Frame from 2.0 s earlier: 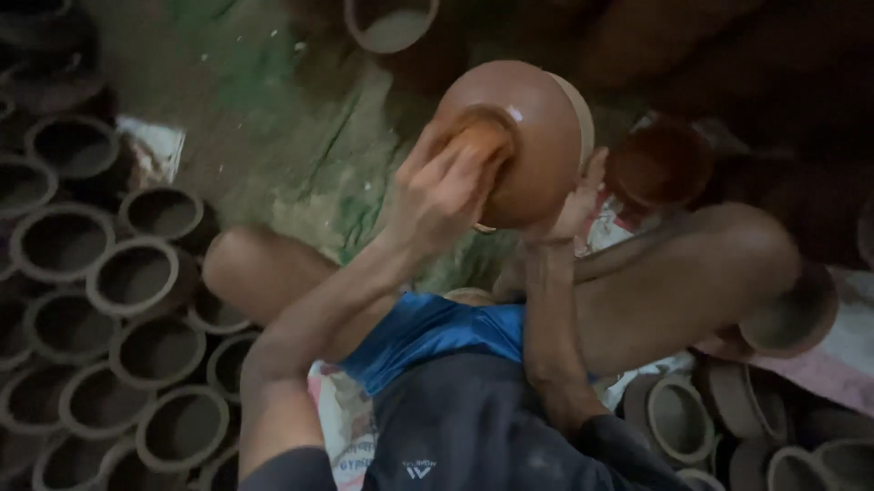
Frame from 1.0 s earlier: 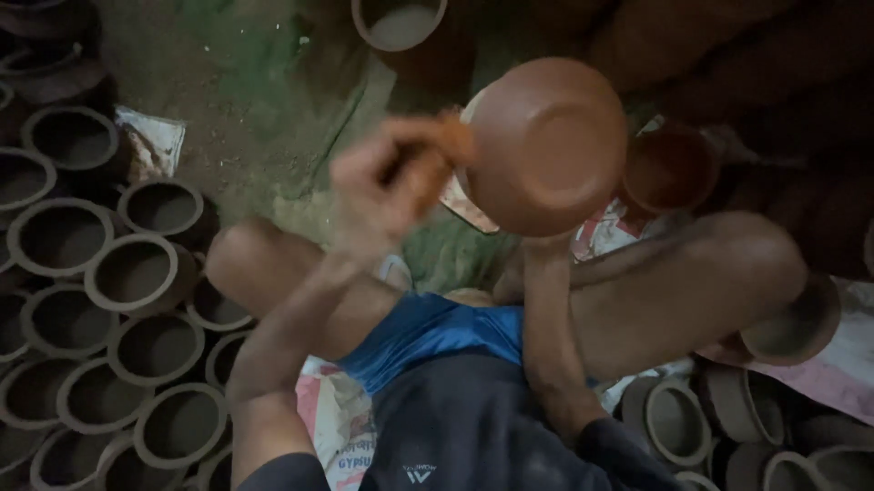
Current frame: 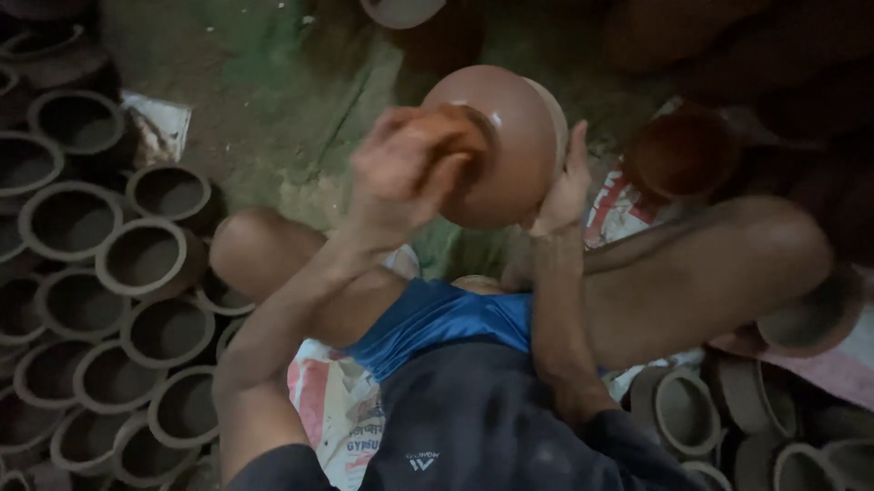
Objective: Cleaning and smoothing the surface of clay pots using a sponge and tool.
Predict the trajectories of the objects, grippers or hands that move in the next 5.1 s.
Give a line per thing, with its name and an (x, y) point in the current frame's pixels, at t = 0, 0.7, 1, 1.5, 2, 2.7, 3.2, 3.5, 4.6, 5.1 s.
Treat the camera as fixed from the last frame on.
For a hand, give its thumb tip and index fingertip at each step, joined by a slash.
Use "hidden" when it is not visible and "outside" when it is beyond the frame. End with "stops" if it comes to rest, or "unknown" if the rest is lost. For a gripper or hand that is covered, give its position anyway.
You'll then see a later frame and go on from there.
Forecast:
orange slip-soaked sponge: (448, 143) (361, 185) (375, 177) (417, 155) (465, 165) (465, 153) (469, 158) (443, 177) (458, 125) (441, 125)
clay pot: (492, 146) (458, 169) (477, 183) (492, 153) (472, 157) (459, 163) (458, 168) (452, 149) (446, 169) (447, 164)
left hand: (454, 157)/(454, 131) (335, 147)/(372, 136) (350, 150)/(373, 129) (393, 154)/(415, 122) (458, 177)/(486, 155) (461, 195)/(489, 174) (466, 194)/(484, 178) (444, 203)/(465, 188) (457, 158)/(478, 136) (453, 158)/(473, 138)
right hand: (586, 128)/(526, 108) (508, 139)/(472, 138) (510, 146)/(470, 160) (573, 151)/(504, 139) (558, 148)/(475, 137) (555, 135)/(459, 131) (560, 146)/(457, 144) (562, 131)/(453, 133) (556, 152)/(456, 159) (520, 171)/(451, 169)

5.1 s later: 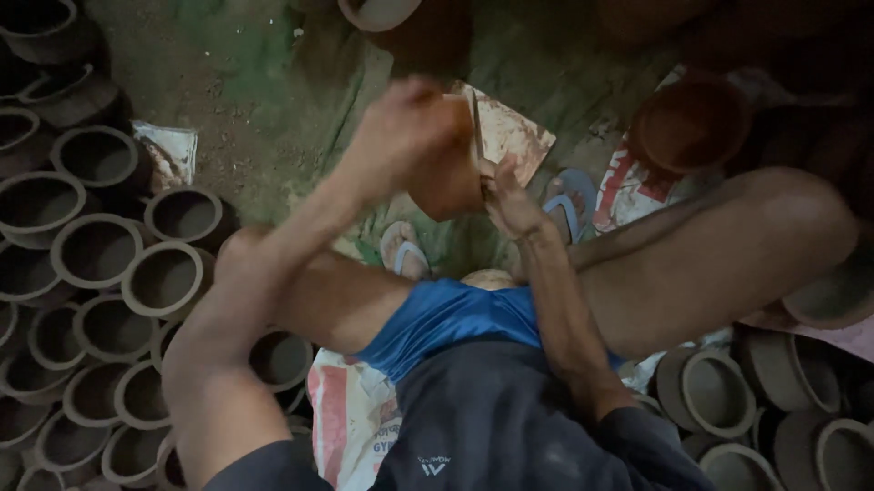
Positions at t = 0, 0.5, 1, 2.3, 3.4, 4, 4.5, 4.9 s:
orange slip-soaked sponge: (430, 116) (466, 213) (457, 210) (463, 168) (460, 211) (463, 212) (459, 214) (449, 95)
left hand: (446, 149)/(463, 127) (465, 230)/(486, 216) (450, 233)/(477, 219) (461, 195)/(481, 178) (460, 238)/(475, 219) (460, 228)/(487, 205) (452, 237)/(478, 219) (449, 130)/(462, 103)
right hand: (516, 157)/(448, 160) (542, 123)/(447, 135) (553, 116)/(449, 120) (543, 138)/(462, 134) (546, 133)/(451, 138) (551, 134)/(455, 137) (551, 127)/(454, 130) (544, 146)/(458, 139)

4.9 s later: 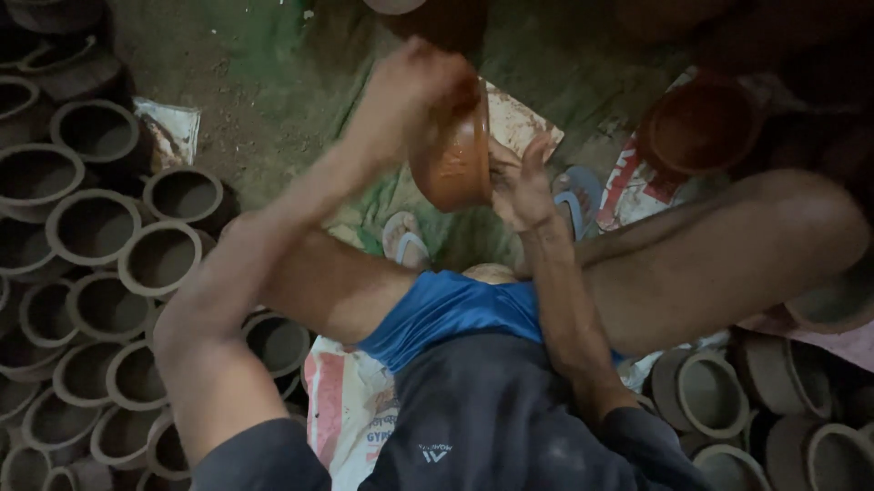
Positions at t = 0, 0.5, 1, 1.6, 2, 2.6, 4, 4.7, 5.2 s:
orange slip-soaked sponge: (453, 82) (395, 85) (326, 128) (499, 134) (497, 125) (434, 152) (473, 127) (416, 176) (404, 183)
clay pot: (451, 147) (470, 139) (517, 143) (510, 157) (518, 165) (510, 141) (517, 150) (508, 142) (505, 141)
left hand: (452, 118)/(466, 91) (412, 118)/(415, 105) (312, 120)/(319, 110) (496, 148)/(509, 137) (498, 154)/(514, 134) (438, 153)/(446, 148) (477, 156)/(488, 132) (419, 168)/(426, 163) (406, 178)/(409, 170)
right hand: (549, 138)/(460, 129) (542, 116)/(478, 116) (461, 156)/(477, 140) (515, 211)/(523, 184) (534, 210)/(544, 200) (481, 192)/(495, 166) (521, 197)/(532, 191) (489, 165)/(487, 133) (479, 161)/(483, 127)

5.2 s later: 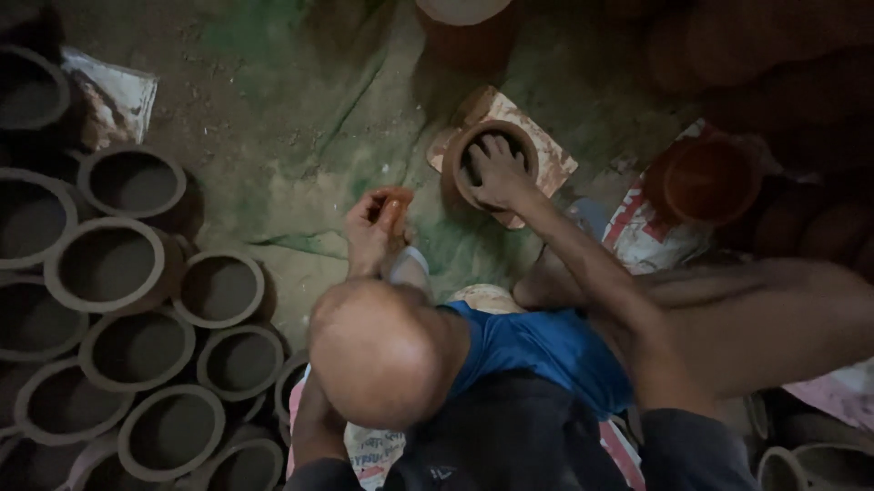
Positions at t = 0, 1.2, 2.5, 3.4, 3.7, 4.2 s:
orange slip-soaked sponge: (393, 209) (350, 204) outside outside (584, 34) (787, 32)
clay pot: (492, 166) (564, 52) hidden (567, 0) stops
clay pot: hidden hidden outside (431, 35) (579, 97) (619, 96)
left hand: (397, 203)/(400, 195) (343, 195)/(339, 185) outside outside (595, 21)/outside (790, 35)/outside
right hand: (467, 186)/(473, 149) (540, 64)/(550, 32) outside outside (662, 110)/(598, 80) (689, 148)/(632, 105)

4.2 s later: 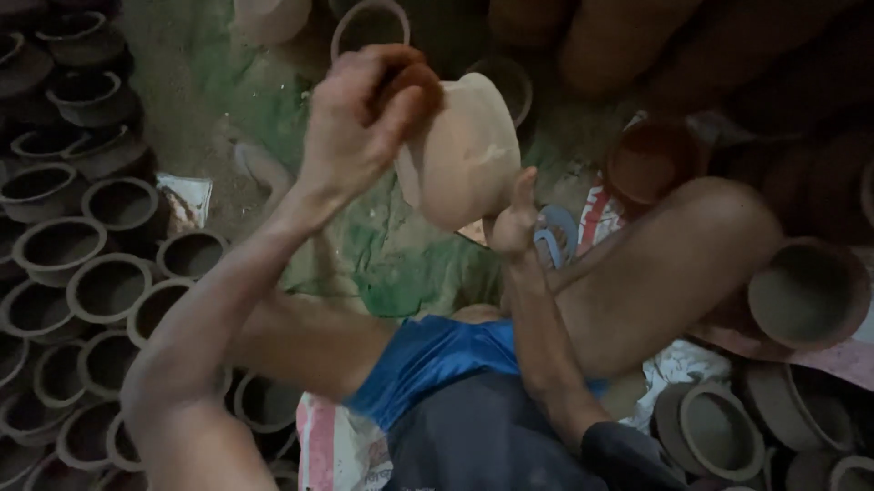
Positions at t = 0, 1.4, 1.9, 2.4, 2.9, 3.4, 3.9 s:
orange slip-soaked sponge: (414, 93) (396, 120) (490, 206) (435, 199) (459, 74) (476, 239) (458, 209)
clay pot: (457, 153) (485, 166) (485, 165) (513, 151) (511, 160) (504, 147) (470, 171)
left hand: (415, 94)/(411, 58) (399, 108)/(407, 94) (489, 219)/(510, 206) (441, 201)/(447, 189) (466, 83)/(471, 65) (473, 239)/(489, 230) (460, 222)/(477, 211)
right hand: (534, 174)/(484, 154) (571, 185)/(533, 150) (574, 180)/(536, 145) (573, 175)/(533, 146) (563, 210)/(530, 187) (550, 153)/(512, 133) (548, 155)/(505, 138)

